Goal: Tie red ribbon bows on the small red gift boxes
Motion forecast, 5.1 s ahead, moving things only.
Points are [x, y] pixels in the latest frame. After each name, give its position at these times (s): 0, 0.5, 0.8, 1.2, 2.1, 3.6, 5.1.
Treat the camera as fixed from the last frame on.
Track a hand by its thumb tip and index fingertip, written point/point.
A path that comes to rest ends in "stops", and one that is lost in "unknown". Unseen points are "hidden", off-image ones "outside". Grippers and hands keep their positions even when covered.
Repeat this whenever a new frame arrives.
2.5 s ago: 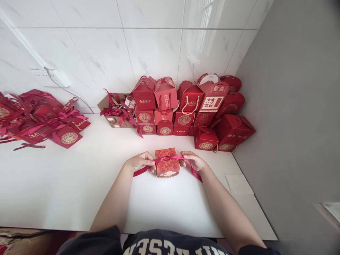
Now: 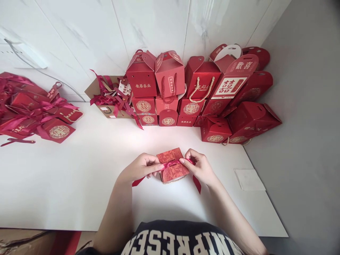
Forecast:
small red patterned gift box: [173, 166] [173, 164] [173, 164] [172, 164] [171, 166] [164, 170] [170, 168]
red satin ribbon: [172, 163] [173, 161] [173, 161] [172, 161] [171, 157] [165, 165] [169, 164]
left hand: [164, 166]/[156, 173] [168, 163]/[156, 164] [166, 160]/[161, 167] [160, 163]/[158, 168] [170, 151]/[174, 152] [161, 155]/[153, 163] [156, 160]/[154, 167]
right hand: [181, 159]/[190, 163] [176, 164]/[188, 165] [183, 158]/[189, 164] [183, 157]/[189, 162] [181, 157]/[186, 162] [176, 162]/[178, 166] [184, 158]/[187, 162]

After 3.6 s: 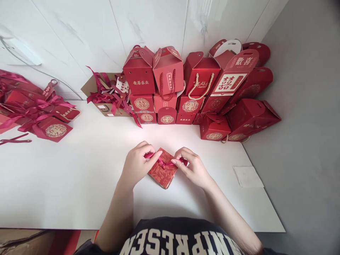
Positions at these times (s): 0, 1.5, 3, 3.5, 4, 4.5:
small red patterned gift box: [163, 168] [169, 167] [169, 166] stops
left hand: [160, 153]/[151, 161] [154, 158]/[153, 165] [158, 163]/[149, 169] [154, 155]/[147, 162] [157, 159]/[148, 167] [156, 162]/[145, 168]
right hand: [174, 160]/[177, 164] [183, 156]/[186, 160] [182, 157]/[189, 163] [184, 158]/[187, 165] [179, 159]/[181, 164] [180, 156]/[183, 161]

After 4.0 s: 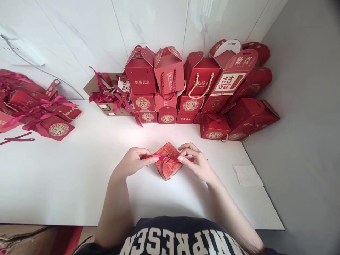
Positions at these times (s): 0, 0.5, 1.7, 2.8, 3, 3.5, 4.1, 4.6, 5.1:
left hand: [158, 157]/[149, 165] [157, 159]/[147, 165] [169, 155]/[172, 157] [169, 160]/[172, 158] [169, 157]/[172, 156] [170, 157]/[170, 158] [168, 156]/[164, 156] [168, 155]/[163, 157] [169, 160]/[166, 158]
right hand: [180, 157]/[182, 162] [181, 154]/[183, 159] [181, 152]/[183, 158] [169, 156]/[164, 155] [170, 156]/[169, 149] [172, 152]/[170, 154] [171, 157]/[170, 155] [174, 160]/[169, 162] [174, 159]/[171, 159]

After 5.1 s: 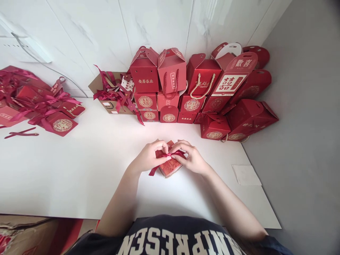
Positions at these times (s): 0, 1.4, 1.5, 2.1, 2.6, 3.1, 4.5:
small red patterned gift box: [169, 161] [171, 160] [170, 161] [169, 161] [170, 159] [167, 154] [166, 155]
red satin ribbon: [169, 155] [169, 154] [169, 155] [168, 155] [169, 155] [169, 145] [165, 151]
left hand: [170, 156]/[167, 154] [166, 152]/[163, 153] [166, 153]/[159, 155] [163, 154]/[162, 157] [157, 156]/[155, 160] [161, 152]/[165, 149] [155, 150]/[161, 155]
right hand: [174, 155]/[171, 155] [172, 155]/[170, 153] [171, 156]/[170, 154] [173, 155]/[171, 155] [181, 151]/[182, 154] [182, 144]/[181, 148] unknown

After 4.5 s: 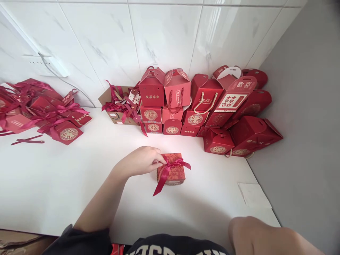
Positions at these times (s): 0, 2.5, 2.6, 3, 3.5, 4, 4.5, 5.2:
small red patterned gift box: [171, 169] [171, 168] [171, 168] [167, 166] [166, 167] [165, 167] stops
red satin ribbon: [169, 166] [170, 163] [171, 164] [168, 161] [166, 162] [163, 163] stops
left hand: [160, 163]/[166, 169] [162, 159]/[173, 159] [161, 157]/[168, 160] [164, 164]/[159, 169] [161, 163]/[154, 169] [160, 156]/[150, 163] [162, 172]/[153, 174] [162, 170]/[150, 170]

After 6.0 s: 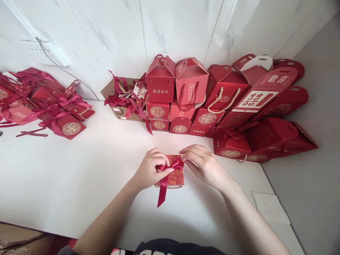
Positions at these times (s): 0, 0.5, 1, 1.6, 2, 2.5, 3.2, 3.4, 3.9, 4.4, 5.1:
small red patterned gift box: [171, 172] [171, 171] [175, 178] [175, 179] [176, 178] [175, 178] [173, 174] [174, 173] [172, 173] [172, 175] [174, 167]
red satin ribbon: [171, 167] [172, 167] [176, 174] [175, 176] [177, 175] [176, 175] [173, 171] [173, 169] [169, 169] [169, 171] [172, 163]
left hand: [174, 169]/[159, 172] [169, 167]/[160, 171] [174, 175]/[161, 176] [175, 175]/[163, 177] [175, 173]/[162, 176] [175, 175]/[162, 176] [170, 182]/[166, 175] [168, 173]/[163, 172] [166, 164]/[154, 171] [167, 163]/[153, 170] [167, 157]/[157, 165]
right hand: [186, 161]/[182, 163] [185, 165]/[184, 159] [183, 165]/[181, 170] [184, 172]/[186, 175] [186, 168]/[186, 171] [182, 176]/[183, 179] [184, 170]/[185, 175] [185, 166]/[185, 169] [181, 167]/[182, 172] [180, 169]/[189, 181] [186, 166]/[194, 179]

